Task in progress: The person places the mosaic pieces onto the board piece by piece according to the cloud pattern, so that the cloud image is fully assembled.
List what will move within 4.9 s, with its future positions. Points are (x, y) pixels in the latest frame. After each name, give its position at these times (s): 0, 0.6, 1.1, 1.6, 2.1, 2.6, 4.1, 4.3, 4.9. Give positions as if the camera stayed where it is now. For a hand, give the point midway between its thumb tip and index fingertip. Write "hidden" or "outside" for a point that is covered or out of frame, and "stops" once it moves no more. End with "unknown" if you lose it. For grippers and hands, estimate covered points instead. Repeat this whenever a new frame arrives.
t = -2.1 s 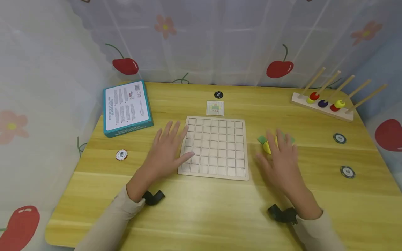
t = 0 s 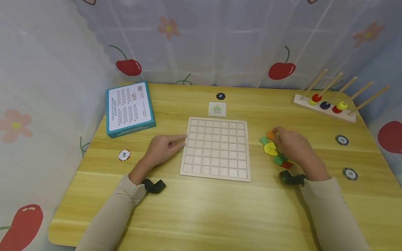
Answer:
orange square tile: (271, 135) (245, 132) (220, 129) stops
yellow quarter-circle tile: (271, 145) (271, 145) (271, 145) (271, 145) (271, 145) hidden (268, 134) (268, 133) (265, 131)
right hand: (275, 135) (249, 134) (224, 130) (221, 129) (221, 129) (239, 129) (272, 134) (272, 132) (263, 132)

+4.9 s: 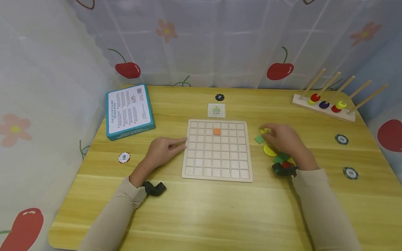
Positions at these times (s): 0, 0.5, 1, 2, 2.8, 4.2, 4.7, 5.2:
yellow quarter-circle tile: (264, 131) (250, 132) (228, 134) (225, 133) stops
yellow quarter-circle tile: (280, 142) (280, 142) (280, 142) (280, 142) (280, 142) (278, 143) (272, 140) (270, 140)
right hand: (263, 132) (249, 133) (227, 136) (227, 133) (226, 132) (282, 143) (273, 142) (274, 141)

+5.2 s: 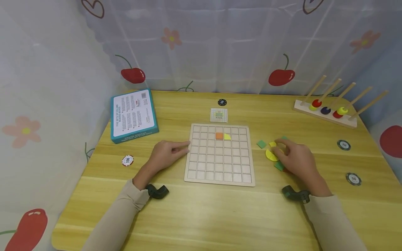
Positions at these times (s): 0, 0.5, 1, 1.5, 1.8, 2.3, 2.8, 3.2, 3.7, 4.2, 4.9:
yellow quarter-circle tile: (273, 144) (271, 143) (244, 144) (235, 144) stops
yellow quarter-circle tile: (269, 153) (269, 153) (269, 153) (269, 153) (269, 153) (269, 153) (269, 153) (269, 153) (262, 157) (262, 156) (248, 154)
right hand: (276, 145) (274, 144) (246, 145) (236, 144) (237, 144) (238, 144) (259, 151) (271, 156) (267, 156) (263, 158) (248, 155)

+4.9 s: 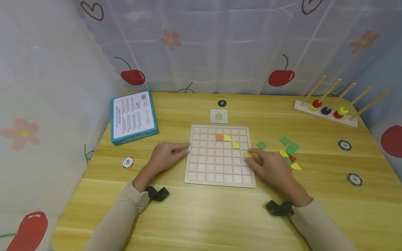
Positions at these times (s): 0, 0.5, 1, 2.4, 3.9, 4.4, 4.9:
yellow quarter-circle tile: (248, 155) (236, 153) stops
yellow quarter-circle tile: (276, 159) (276, 159) (276, 159) (275, 158) (268, 159) (263, 153) (232, 147)
right hand: (249, 156) (237, 154) (237, 154) (276, 158) (271, 159) (265, 154) (233, 149)

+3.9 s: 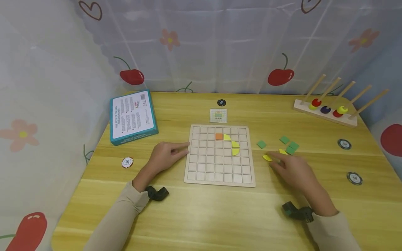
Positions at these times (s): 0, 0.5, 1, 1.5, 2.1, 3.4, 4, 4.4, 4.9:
yellow quarter-circle tile: (268, 158) (263, 152) (231, 147) (213, 137) stops
right hand: (271, 158) (265, 153) (233, 149) (214, 140) (212, 136) (254, 151) (293, 161) (295, 163) (297, 167)

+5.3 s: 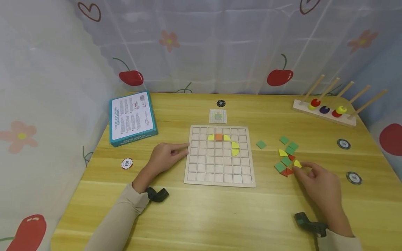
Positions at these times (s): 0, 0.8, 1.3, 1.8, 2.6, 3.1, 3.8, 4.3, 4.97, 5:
yellow quarter-circle tile: (297, 164) (212, 149) (204, 143) stops
yellow quarter-circle tile: (283, 153) (283, 153) (283, 153) (283, 153) (283, 153) (283, 153) (283, 153) (282, 152) (266, 153) (266, 153)
right hand: (299, 167) (214, 152) (205, 146) (204, 143) (205, 143) (213, 140) (277, 152) (283, 154) (269, 155) (270, 155)

